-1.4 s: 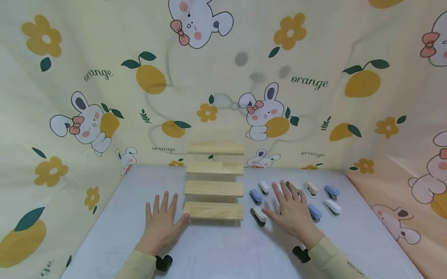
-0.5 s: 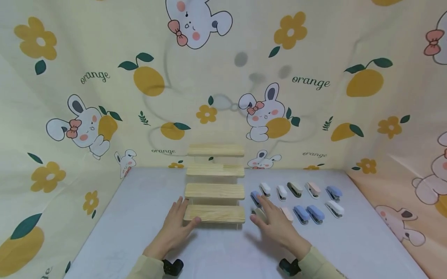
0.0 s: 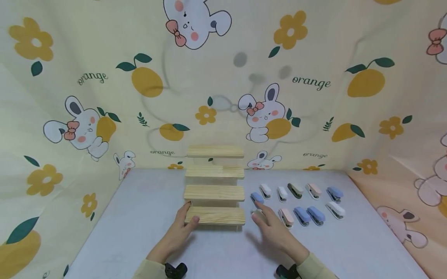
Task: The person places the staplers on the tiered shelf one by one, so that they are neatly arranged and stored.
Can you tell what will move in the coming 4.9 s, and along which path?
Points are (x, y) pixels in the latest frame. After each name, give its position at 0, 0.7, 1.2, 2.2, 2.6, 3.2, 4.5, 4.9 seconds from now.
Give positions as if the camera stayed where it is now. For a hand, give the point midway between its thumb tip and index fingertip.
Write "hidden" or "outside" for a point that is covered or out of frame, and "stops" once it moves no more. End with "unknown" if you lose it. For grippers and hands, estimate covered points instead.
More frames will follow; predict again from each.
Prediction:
white and dark green mini stapler: hidden (260, 220) (259, 221) (257, 213) (255, 197) (236, 174) (198, 146) (198, 147)
right hand: (258, 207) (259, 216) (259, 216) (260, 208) (257, 192) (239, 171) (199, 144) (199, 148)

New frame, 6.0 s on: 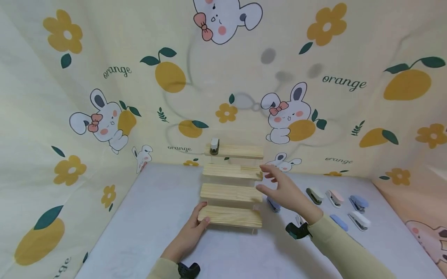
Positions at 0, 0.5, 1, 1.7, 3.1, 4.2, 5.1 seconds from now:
blue mini stapler: (274, 205) (274, 205) (273, 201) (274, 202) (281, 172) (249, 148) (236, 146)
right hand: (261, 176) (272, 192) (272, 198) (273, 199) (285, 167) (252, 147) (237, 144)

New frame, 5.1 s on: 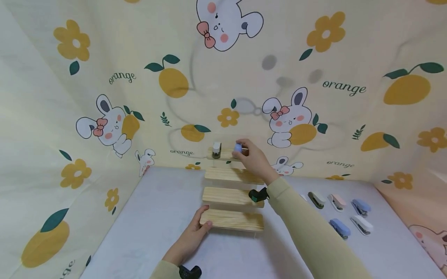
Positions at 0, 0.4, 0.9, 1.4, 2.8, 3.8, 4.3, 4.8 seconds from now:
right hand: (239, 147) (239, 147) (239, 146) (266, 158) (308, 215) (307, 223) (305, 223) (301, 223)

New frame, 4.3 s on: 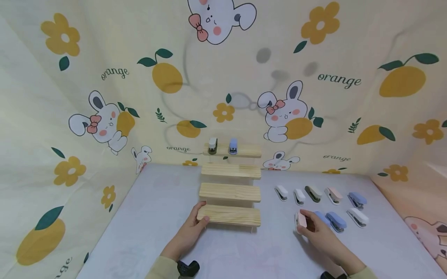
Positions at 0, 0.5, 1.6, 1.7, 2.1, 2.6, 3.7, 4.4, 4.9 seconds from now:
pink mini stapler: (301, 222) (295, 224) (279, 173) (276, 168) (265, 153) (258, 143) (254, 144) stops
right hand: (302, 217) (297, 217) (280, 171) (278, 166) (268, 151) (260, 142) (258, 141) (273, 159) (278, 176)

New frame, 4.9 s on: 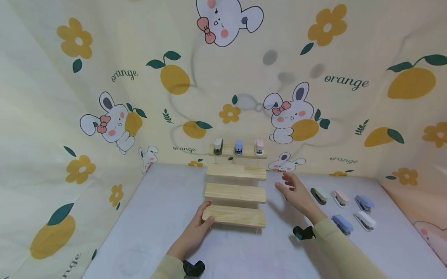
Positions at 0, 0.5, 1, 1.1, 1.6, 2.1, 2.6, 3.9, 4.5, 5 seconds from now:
white mini stapler: (286, 192) (286, 192) (286, 192) (285, 192) (283, 194) (284, 194) (286, 180) (233, 166) (218, 163) (217, 164)
right hand: (284, 178) (285, 182) (284, 186) (284, 188) (285, 193) (286, 192) (290, 177) (236, 166) (222, 165) (221, 165)

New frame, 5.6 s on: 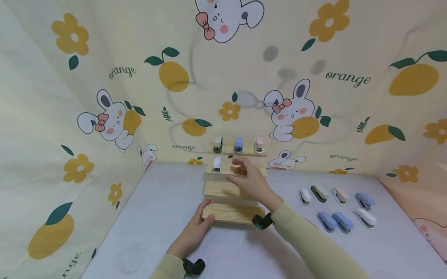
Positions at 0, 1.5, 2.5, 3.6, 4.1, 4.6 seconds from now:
blue mini stapler: (326, 221) (326, 221) (327, 223) (310, 203) (290, 183) (263, 171)
right hand: (233, 168) (323, 210) (322, 219) (309, 200) (290, 181) (264, 170)

